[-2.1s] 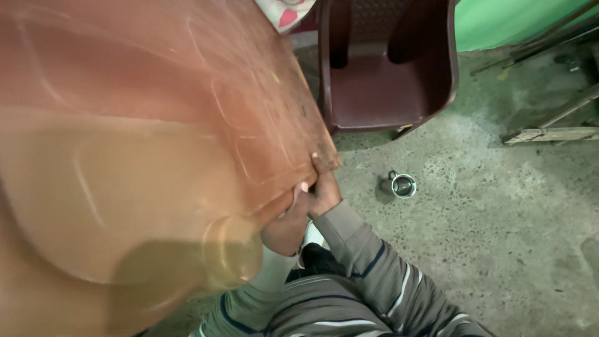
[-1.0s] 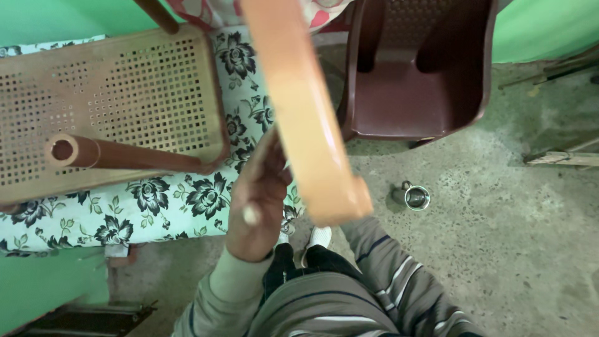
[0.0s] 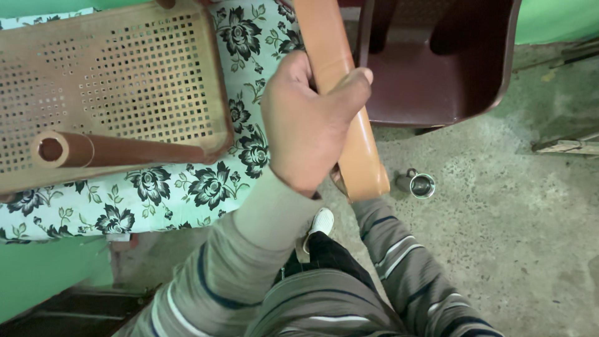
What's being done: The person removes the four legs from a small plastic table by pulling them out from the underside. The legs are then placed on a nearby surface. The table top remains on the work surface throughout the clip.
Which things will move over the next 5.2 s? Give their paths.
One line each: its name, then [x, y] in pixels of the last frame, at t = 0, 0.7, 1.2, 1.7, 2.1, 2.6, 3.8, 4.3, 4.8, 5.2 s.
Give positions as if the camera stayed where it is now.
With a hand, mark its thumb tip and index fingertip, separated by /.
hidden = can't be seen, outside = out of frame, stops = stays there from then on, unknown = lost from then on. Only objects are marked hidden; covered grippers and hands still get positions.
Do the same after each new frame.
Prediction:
solid orange-brown plastic table top: [333, 75] [317, 75] [313, 74] [307, 83] [300, 92] [303, 95] [307, 94] [308, 90] [294, 95] [294, 95]
left hand: [365, 74]/[347, 77] [339, 86]/[323, 93] [335, 100]/[321, 103] [320, 109]/[311, 109] [312, 117]/[305, 115] [311, 126]/[304, 123] [313, 131]/[301, 127] [300, 155]/[281, 143] [289, 171]/[269, 159] [269, 170]/[252, 164]
right hand: [362, 134]/[348, 121] [367, 146]/[356, 127] [315, 168]/[335, 142] [307, 164]/[326, 142] [302, 169]/[320, 145] [301, 173]/[317, 151] [299, 176]/[318, 148] [301, 177]/[326, 145] [286, 178]/[307, 144] [266, 195]/[280, 154]

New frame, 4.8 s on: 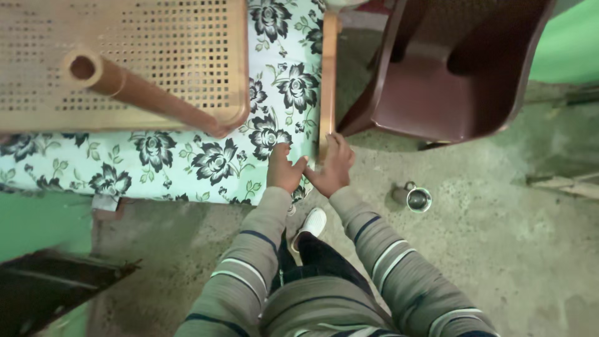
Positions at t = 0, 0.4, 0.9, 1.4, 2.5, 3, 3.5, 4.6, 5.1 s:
brown plastic table leg: [154, 99] [154, 99] [154, 99] [157, 98] [67, 76] [59, 67] [31, 44] [290, 83] [310, 98]
left hand: [305, 159]/[287, 145] [287, 155]/[270, 147] [241, 157]/[232, 150] [210, 141]/[197, 112] [192, 152]/[194, 111] [189, 152]/[196, 113] [187, 154]/[194, 113] [310, 126]/[308, 120] [318, 145]/[309, 133]
right hand: [303, 164]/[329, 134] [282, 177]/[303, 138] [233, 174]/[257, 135] [175, 146]/[204, 92] [163, 102]/[181, 77] [160, 102]/[174, 71] [154, 88]/[163, 55] [296, 152]/[308, 141] [297, 160]/[316, 152]

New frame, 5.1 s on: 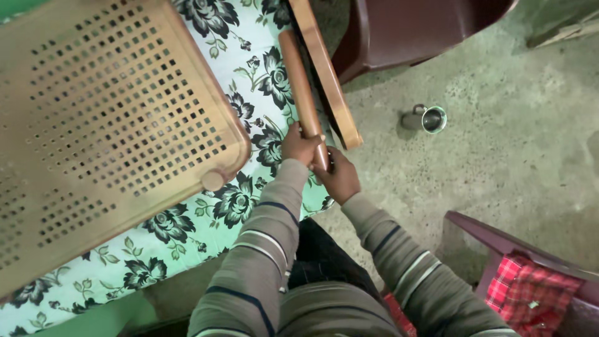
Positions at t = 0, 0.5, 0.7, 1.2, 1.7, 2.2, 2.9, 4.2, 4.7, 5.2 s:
brown plastic table leg: [304, 101] [303, 102] [304, 103] [307, 101] [309, 102] [311, 103] [316, 100] [311, 102] stops
left hand: [323, 138]/[305, 126] [323, 137]/[303, 125] [323, 138]/[305, 125] [325, 138]/[299, 124] [317, 150]/[297, 138] [300, 189]/[288, 179] [272, 208]/[262, 201] [200, 171]/[192, 161] [128, 135]/[123, 121] [109, 90]/[87, 63]
right hand: [311, 167]/[325, 148] [317, 166]/[332, 144] [318, 168]/[334, 146] [314, 178]/[345, 157] [313, 176]/[343, 154] [308, 179]/[336, 158] [304, 170]/[324, 166] [201, 174]/[202, 152] [143, 141]/[148, 110] [112, 87]/[118, 40]

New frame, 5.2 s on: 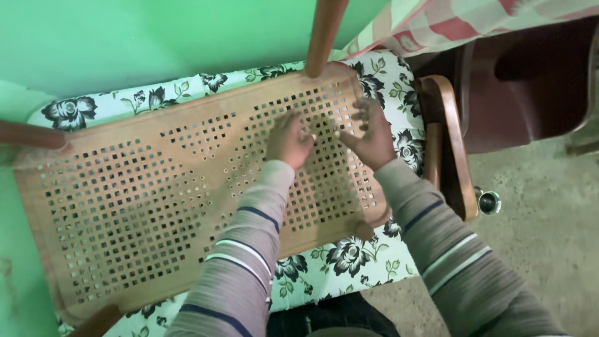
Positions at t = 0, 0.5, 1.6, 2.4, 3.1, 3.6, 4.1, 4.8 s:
brown plastic table leg: [326, 28] [326, 28] [312, 9] [317, 35] [367, 141] [440, 172] [436, 167] [425, 160]
left hand: [312, 135]/[300, 112] [305, 103]/[294, 73] [307, 96]/[290, 69] [293, 99]/[288, 83] [382, 188]/[364, 171] [445, 211]/[422, 197] [438, 198]/[413, 183] [431, 197]/[410, 182]
right hand: [338, 136]/[358, 103] [317, 96]/[327, 57] [295, 34]/[304, 24] [300, 58]/[315, 29] [374, 190]/[377, 176] [423, 233]/[434, 214] [428, 232]/[437, 208] [419, 235]/[430, 214]

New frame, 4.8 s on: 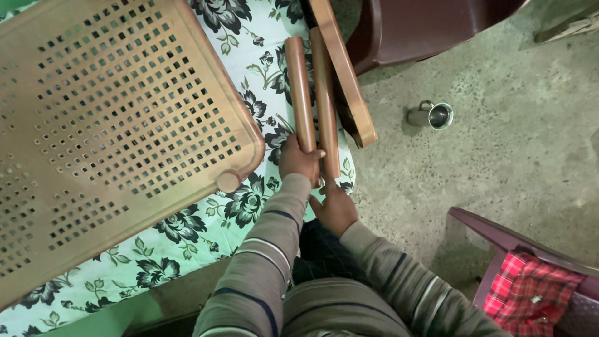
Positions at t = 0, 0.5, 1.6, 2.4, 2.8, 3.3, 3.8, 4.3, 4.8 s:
brown plastic table leg: [302, 110] [312, 107] [322, 98] stops
left hand: [323, 154]/[302, 139] [328, 156]/[304, 138] [153, 204]/[144, 190] [20, 310]/[10, 313] outside outside outside outside outside
right hand: [310, 199]/[324, 173] [310, 195]/[324, 170] [146, 212]/[140, 173] outside outside outside outside outside outside

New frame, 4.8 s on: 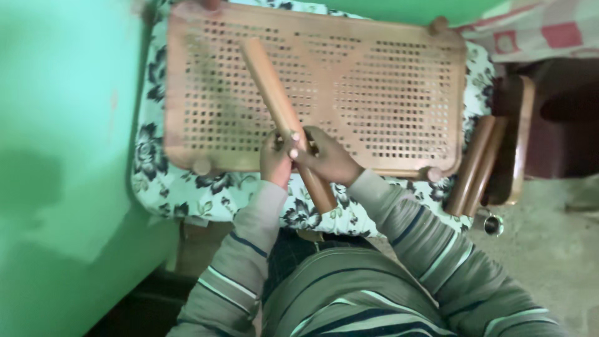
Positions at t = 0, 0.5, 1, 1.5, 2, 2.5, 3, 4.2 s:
brown plastic table leg: [289, 126] [439, 146] [498, 176] [491, 163] [489, 161] [482, 159] [502, 168] [502, 168]
left hand: [297, 136]/[295, 135] [429, 165]/[414, 151] [473, 201]/[462, 176] [455, 194]/[443, 172] [448, 194]/[436, 172] [446, 195]/[434, 171] [449, 206]/[445, 191] [287, 116]/[278, 104]
right hand: [293, 155]/[297, 132] [414, 191]/[421, 178] [462, 208]/[470, 204] [459, 203]/[466, 197] [449, 212]/[462, 199] [445, 211]/[460, 196] [451, 206]/[459, 197] [329, 112]/[340, 88]

